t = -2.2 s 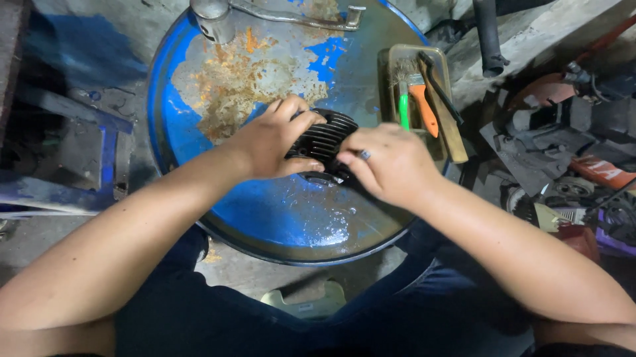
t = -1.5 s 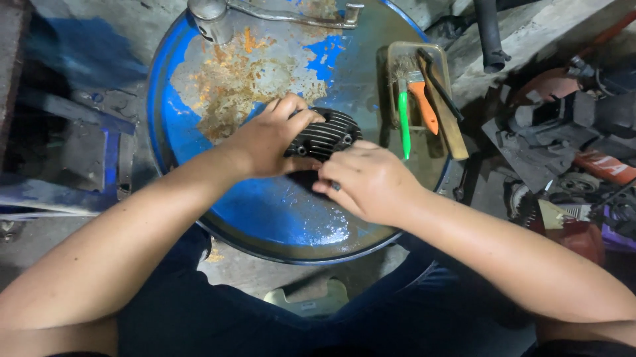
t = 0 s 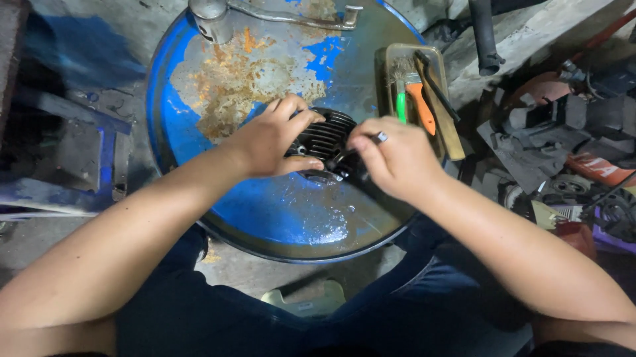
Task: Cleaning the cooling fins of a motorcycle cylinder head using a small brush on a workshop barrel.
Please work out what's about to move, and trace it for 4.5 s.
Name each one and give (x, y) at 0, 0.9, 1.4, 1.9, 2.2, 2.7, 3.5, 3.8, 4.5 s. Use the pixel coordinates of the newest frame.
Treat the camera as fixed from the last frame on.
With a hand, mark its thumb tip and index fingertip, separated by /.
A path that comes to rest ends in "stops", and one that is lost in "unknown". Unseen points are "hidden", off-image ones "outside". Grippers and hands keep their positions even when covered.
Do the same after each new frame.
small black-handled brush: (353, 152) (341, 172) (344, 174) (337, 175) (345, 172) (341, 174) (348, 173) (361, 171) (353, 177)
left hand: (320, 164)/(316, 124) (322, 167)/(316, 120) (321, 160)/(322, 115) (306, 168)/(314, 124) (311, 164)/(311, 125) (310, 171)/(310, 132) (317, 170)/(318, 125) stops
right hand: (356, 141)/(351, 144) (339, 173)/(350, 166) (346, 177)/(348, 171) (324, 193)/(332, 188) (339, 192)/(348, 184) (336, 205)/(345, 200) (339, 192)/(350, 182) (369, 187)/(358, 178) (361, 200)/(353, 189)

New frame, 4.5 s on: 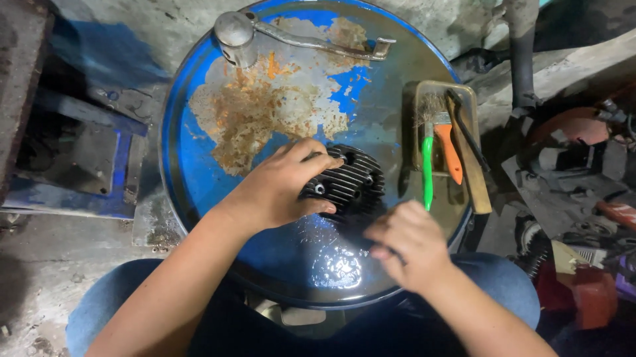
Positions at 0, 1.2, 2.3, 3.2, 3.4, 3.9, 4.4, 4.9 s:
right hand: (377, 258)/(368, 238) (379, 248)/(374, 237) (344, 266)/(352, 251) (368, 262)/(368, 246) (357, 263)/(358, 251) (368, 263)/(364, 241) (391, 246)/(381, 228) (372, 256)/(373, 233)

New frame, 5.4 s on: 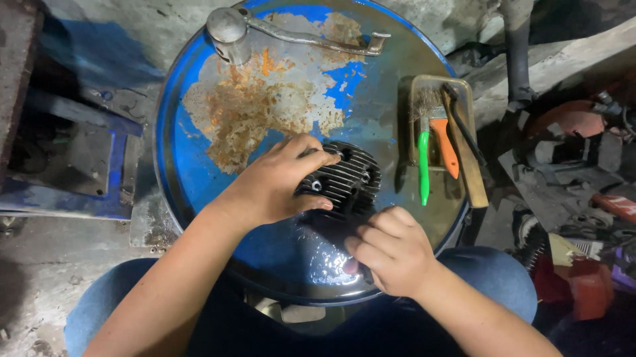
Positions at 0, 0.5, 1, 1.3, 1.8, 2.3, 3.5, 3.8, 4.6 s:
small black-handled brush: (355, 227) (360, 226) (383, 219) (362, 227) (373, 225) (383, 218) (370, 223) (358, 228) (360, 225)
right hand: (355, 268)/(346, 248) (363, 260)/(360, 241) (396, 236)/(378, 220) (366, 258)/(359, 239) (385, 246)/(371, 229) (395, 234)/(379, 219) (386, 250)/(373, 233) (352, 261)/(355, 245) (361, 260)/(360, 240)

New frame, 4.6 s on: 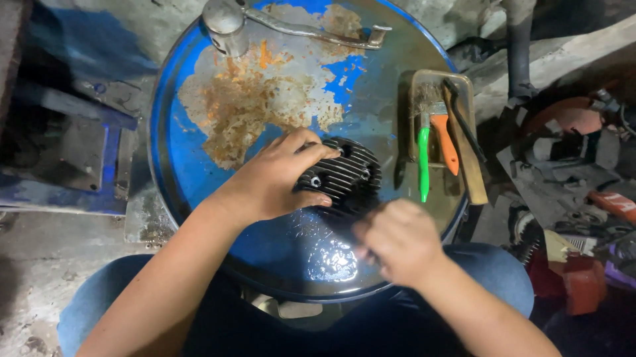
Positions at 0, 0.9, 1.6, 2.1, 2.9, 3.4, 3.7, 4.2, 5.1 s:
small black-handled brush: (359, 222) (351, 227) (372, 210) (366, 214) (377, 218) (373, 217) (384, 214) (391, 210) (381, 214)
right hand: (360, 258)/(358, 237) (339, 261)/(346, 242) (374, 230)/(377, 224) (366, 232)/(362, 241) (372, 249)/(370, 230) (372, 240)/(368, 231) (391, 233)/(378, 225) (398, 227)/(385, 214) (388, 230)/(382, 222)

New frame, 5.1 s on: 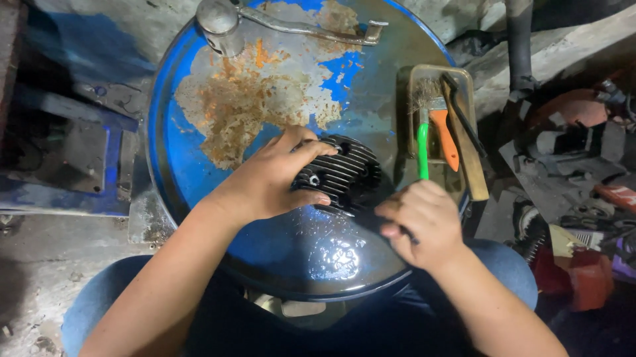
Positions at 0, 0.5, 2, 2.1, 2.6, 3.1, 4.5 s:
small black-handled brush: (380, 211) (467, 167) (388, 203) (371, 204) (361, 201) (360, 204) (368, 211)
right hand: (386, 227)/(380, 219) (504, 173)/(463, 167) (380, 217)/(389, 198) (354, 226)/(371, 213) (334, 237)/(355, 228) (338, 241)/(355, 229) (357, 222)/(368, 210)

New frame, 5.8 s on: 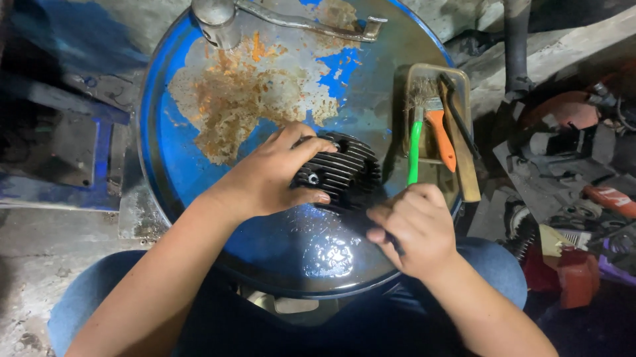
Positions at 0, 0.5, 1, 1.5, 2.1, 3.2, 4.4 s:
small black-handled brush: (376, 210) (373, 205) (361, 210) (357, 213) (364, 212) (380, 200) (366, 209)
right hand: (372, 232)/(373, 221) (367, 226)/(369, 218) (365, 245)/(357, 229) (352, 257)/(352, 234) (364, 260)/(351, 237) (381, 223)/(380, 203) (376, 243)/(364, 221)

